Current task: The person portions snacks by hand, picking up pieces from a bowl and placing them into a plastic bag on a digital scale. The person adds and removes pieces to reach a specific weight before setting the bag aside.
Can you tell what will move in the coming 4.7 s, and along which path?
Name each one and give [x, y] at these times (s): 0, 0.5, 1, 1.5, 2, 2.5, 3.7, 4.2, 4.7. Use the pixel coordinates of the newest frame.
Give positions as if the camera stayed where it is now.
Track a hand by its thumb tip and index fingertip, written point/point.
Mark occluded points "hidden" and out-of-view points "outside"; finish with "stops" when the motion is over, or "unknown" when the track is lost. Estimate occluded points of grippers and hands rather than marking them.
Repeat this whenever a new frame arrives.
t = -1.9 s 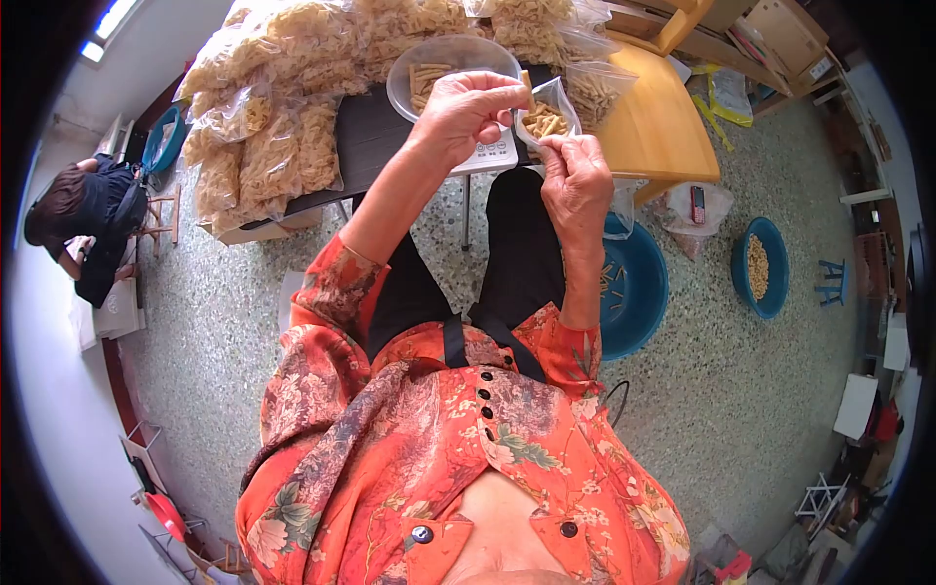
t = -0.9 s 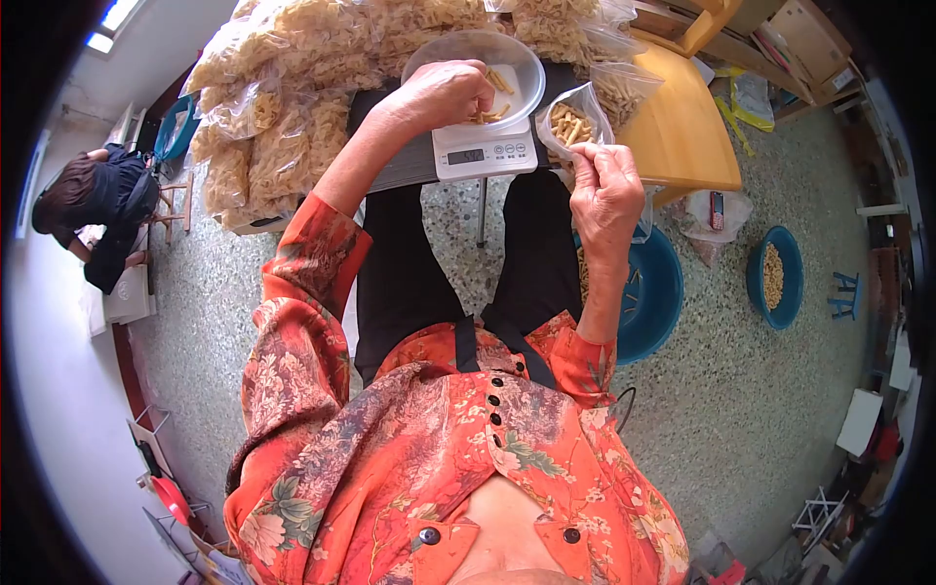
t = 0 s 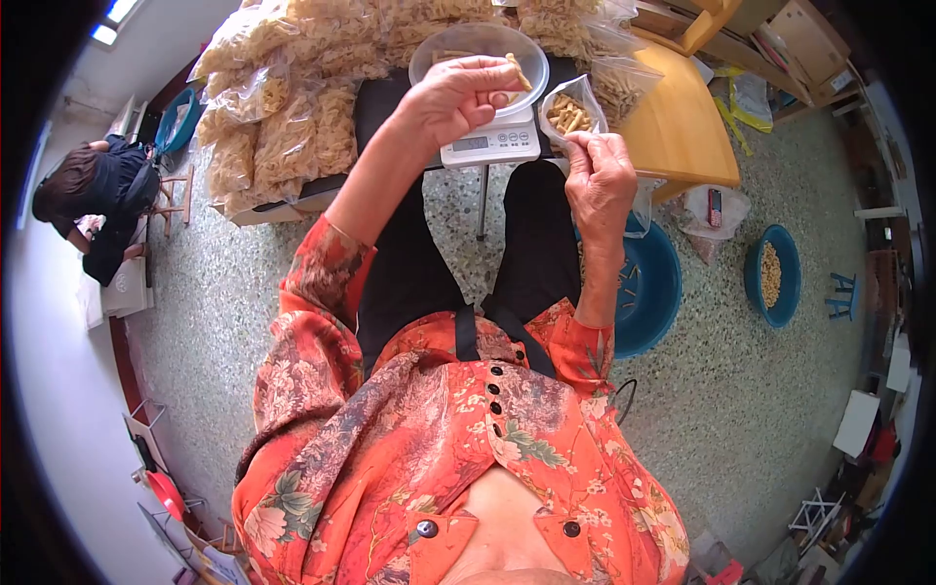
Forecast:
golden snack stick: [518, 72] [561, 105] hidden hidden hidden hidden hidden hidden hidden
golden snack stick: hidden hidden hidden hidden hidden hidden hidden [509, 78] [572, 95]
left hand: [511, 66]/[514, 66] [564, 92]/[560, 86] [453, 96]/[455, 89] [462, 90]/[466, 87] [467, 86]/[469, 82] [544, 81]/[542, 83] [483, 95]/[485, 94] [506, 79]/[500, 77] [569, 94]/[561, 88]

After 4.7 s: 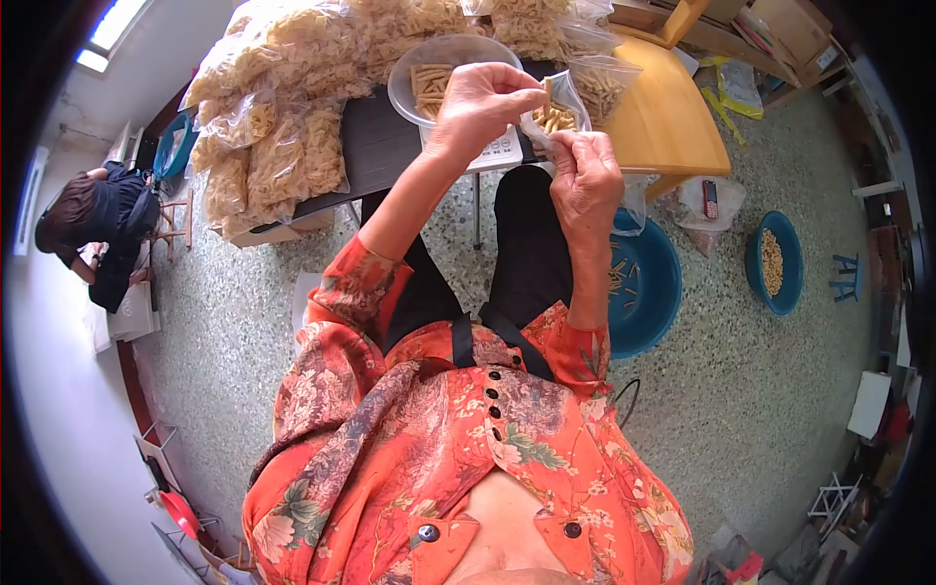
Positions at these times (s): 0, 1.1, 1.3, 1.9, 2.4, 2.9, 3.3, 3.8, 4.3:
golden snack stick: hidden hidden hidden [515, 86] [566, 116] [568, 117] [568, 119] hidden hidden
golden snack stick: hidden hidden hidden hidden hidden hidden hidden [488, 70] [553, 98]
left hand: [545, 98]/[538, 92] [427, 96]/[430, 96] [437, 90]/[436, 88] [507, 83]/[509, 83] [531, 69]/[528, 66] [433, 86]/[435, 88] [433, 85]/[434, 83] [474, 68]/[481, 67] [552, 89]/[546, 83]

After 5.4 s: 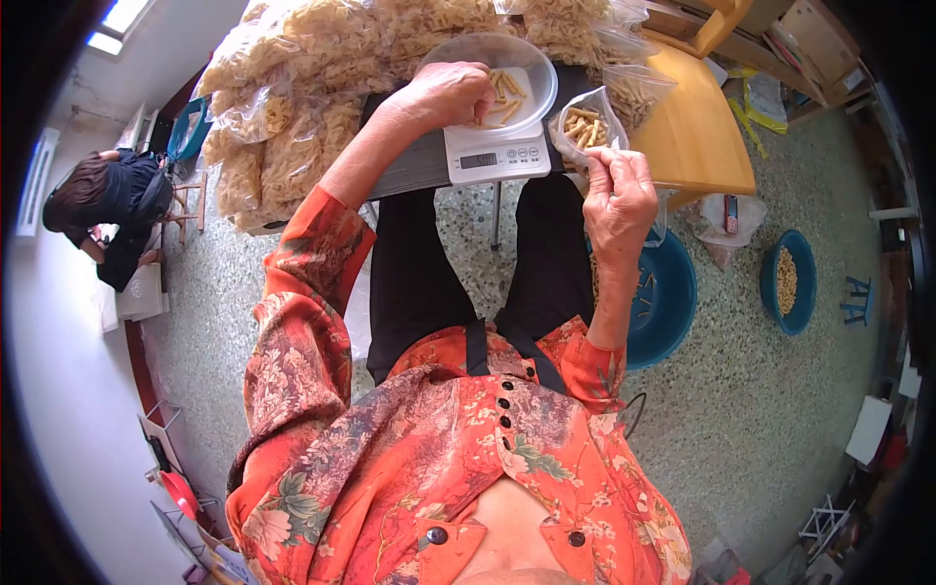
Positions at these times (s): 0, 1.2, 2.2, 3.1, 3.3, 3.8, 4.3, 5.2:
golden snack stick: hidden hidden hidden [551, 91] [580, 108] hidden hidden hidden
left hand: [465, 113]/[474, 113] [583, 104]/[579, 97] [479, 109]/[485, 111] [542, 84]/[544, 82] [580, 105]/[577, 100] [485, 93]/[486, 88] [501, 100]/[503, 94] [573, 97]/[571, 99]

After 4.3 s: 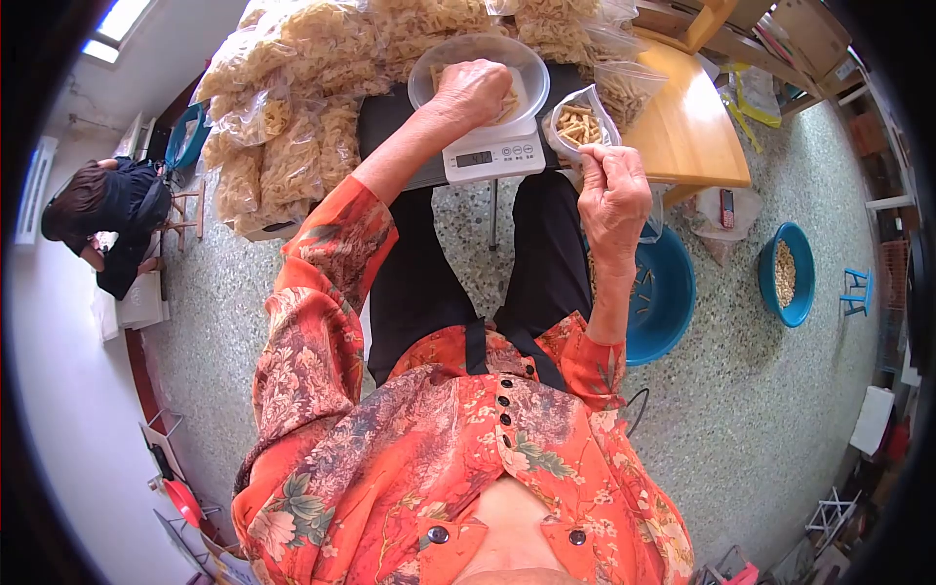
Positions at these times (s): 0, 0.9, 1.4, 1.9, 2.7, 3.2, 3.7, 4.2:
left hand: [494, 100]/[496, 95] [564, 94]/[562, 96] [480, 91]/[484, 85] [493, 92]/[493, 83] [534, 58]/[531, 57] [489, 75]/[487, 71] [488, 84]/[482, 75] [496, 61]/[498, 63]

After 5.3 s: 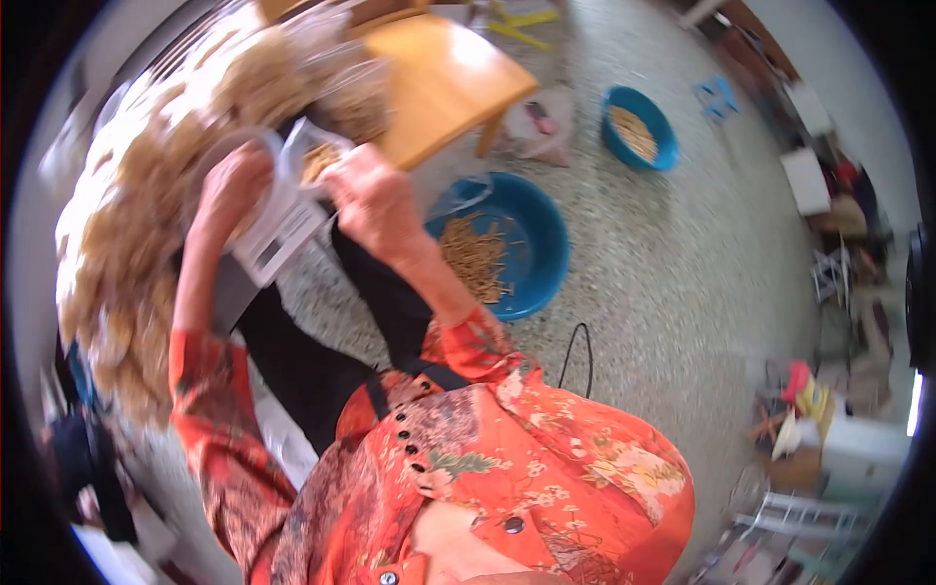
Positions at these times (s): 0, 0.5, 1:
left hand: [261, 177]/[260, 174] [250, 180]/[253, 177] [216, 158]/[223, 153]

